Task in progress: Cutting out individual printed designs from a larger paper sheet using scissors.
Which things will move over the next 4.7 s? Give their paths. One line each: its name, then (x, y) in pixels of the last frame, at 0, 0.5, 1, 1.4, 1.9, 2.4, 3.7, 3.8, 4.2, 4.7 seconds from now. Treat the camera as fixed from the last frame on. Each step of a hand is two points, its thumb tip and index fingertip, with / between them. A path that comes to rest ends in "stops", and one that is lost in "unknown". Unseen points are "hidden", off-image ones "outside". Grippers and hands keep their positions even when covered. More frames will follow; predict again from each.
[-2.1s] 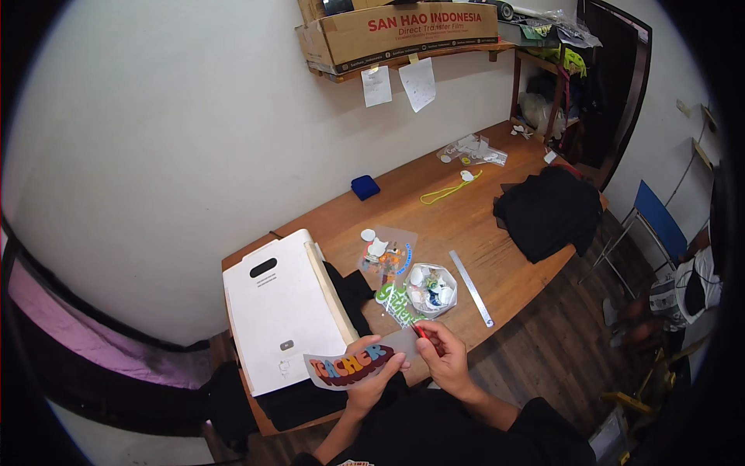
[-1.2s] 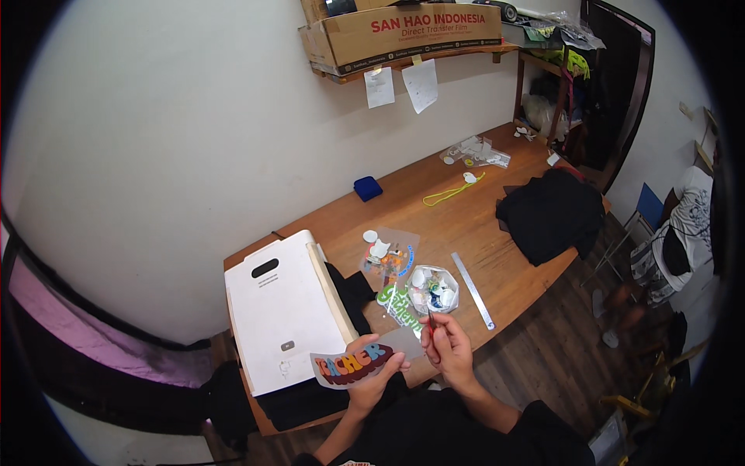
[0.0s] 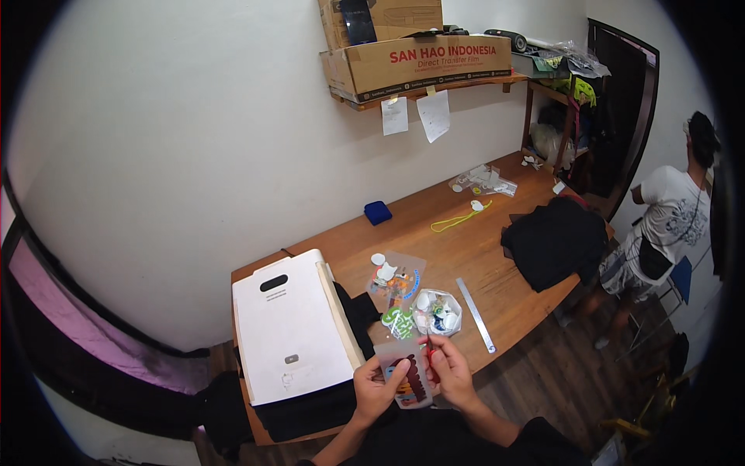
transfer film with colorful TEACHER lettering: (406, 375) (396, 369) (392, 368) (395, 369) (400, 378) (387, 353) (366, 369) stops
small red thread snips: (430, 351) (414, 359) (412, 359) (414, 358) (431, 349) (443, 339) (417, 367) stops
left hand: (399, 364)/(399, 355) (390, 365)/(388, 359) (390, 367)/(387, 361) (391, 368)/(389, 360) (398, 372)/(396, 366) (385, 374)/(377, 362) (386, 365)/(379, 357) (386, 366)/(378, 358) (386, 369)/(370, 356) (385, 369)/(371, 358)
right hand: (429, 351)/(416, 338) (409, 368)/(406, 355) (406, 369)/(403, 357) (407, 367)/(404, 356) (420, 357)/(416, 344) (420, 345)/(423, 340) (409, 373)/(406, 360) (408, 375)/(405, 362) (404, 379)/(403, 363) (403, 380)/(402, 364)

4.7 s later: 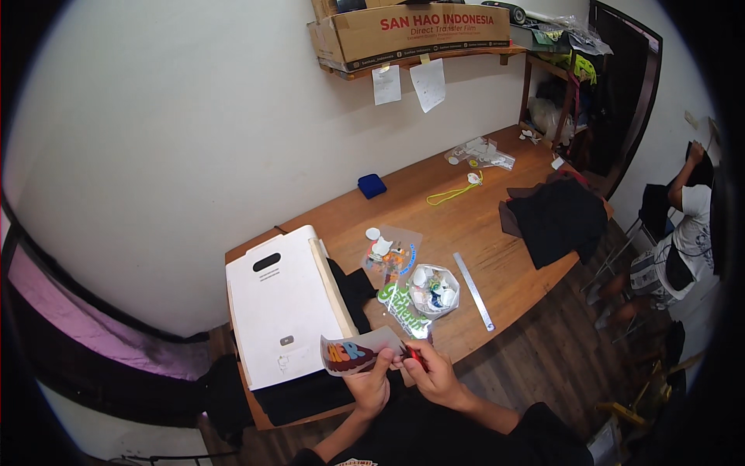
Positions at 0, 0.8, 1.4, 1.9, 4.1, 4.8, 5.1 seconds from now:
left hand: (382, 350)/(367, 339) (379, 349)/(367, 339) (382, 350)/(374, 342) (382, 349)/(370, 340) (387, 349)/(379, 342) stops

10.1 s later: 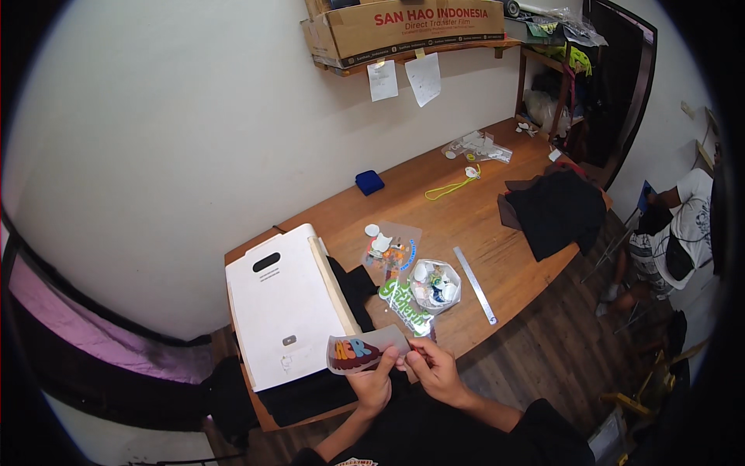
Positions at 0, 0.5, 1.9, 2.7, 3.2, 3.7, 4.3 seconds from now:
transfer film with colorful TEACHER lettering: (362, 351) (363, 351) hidden (379, 350) (381, 351) (377, 353) (373, 349)
small red thread snips: (414, 348) (415, 350) hidden (433, 346) (434, 347) (432, 350) hidden

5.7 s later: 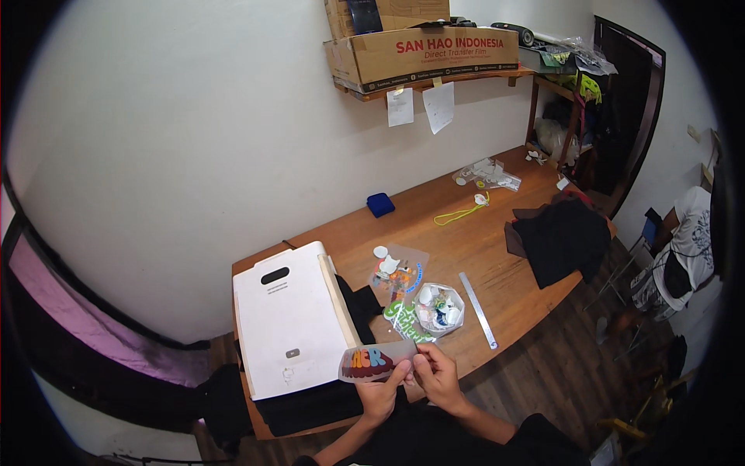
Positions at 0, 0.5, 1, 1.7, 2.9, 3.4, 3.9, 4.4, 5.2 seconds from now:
small red thread snips: (420, 353) (428, 350) (435, 348) (426, 360) stops
right hand: (410, 358)/(404, 350) (416, 356)/(412, 348) (433, 346)/(424, 341) (415, 367)/(413, 355) stops

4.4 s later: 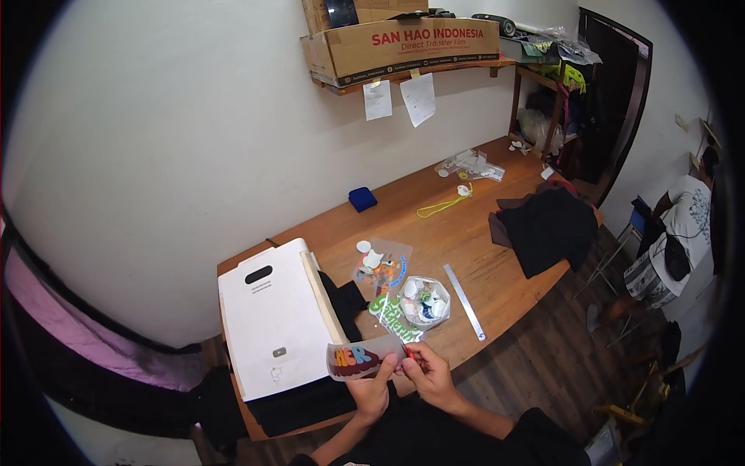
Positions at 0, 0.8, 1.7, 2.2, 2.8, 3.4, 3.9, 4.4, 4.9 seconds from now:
transfer film with colorful TEACHER lettering: (361, 358) (365, 358) (363, 358) (361, 357) (359, 358) (366, 354) (387, 331) (385, 375) (385, 368)
small red thread snips: (410, 353) (412, 356) (411, 356) (408, 353) (408, 352) (420, 355) (427, 340) (420, 334) (426, 332)
left hand: (388, 356)/(377, 349) (387, 354)/(377, 349) (385, 353)/(375, 348) (384, 353)/(376, 348) (385, 357)/(378, 351) (387, 354)/(379, 347) (384, 369)/(357, 340) (387, 361)/(383, 358) (385, 354)/(384, 350)
right hand: (400, 361)/(396, 350) (400, 362)/(397, 351) (400, 364)/(396, 352) (398, 361)/(394, 351) (398, 357)/(395, 350) (398, 359)/(401, 347) (416, 343)/(413, 338) (414, 342)/(407, 328) (424, 339)/(413, 329)

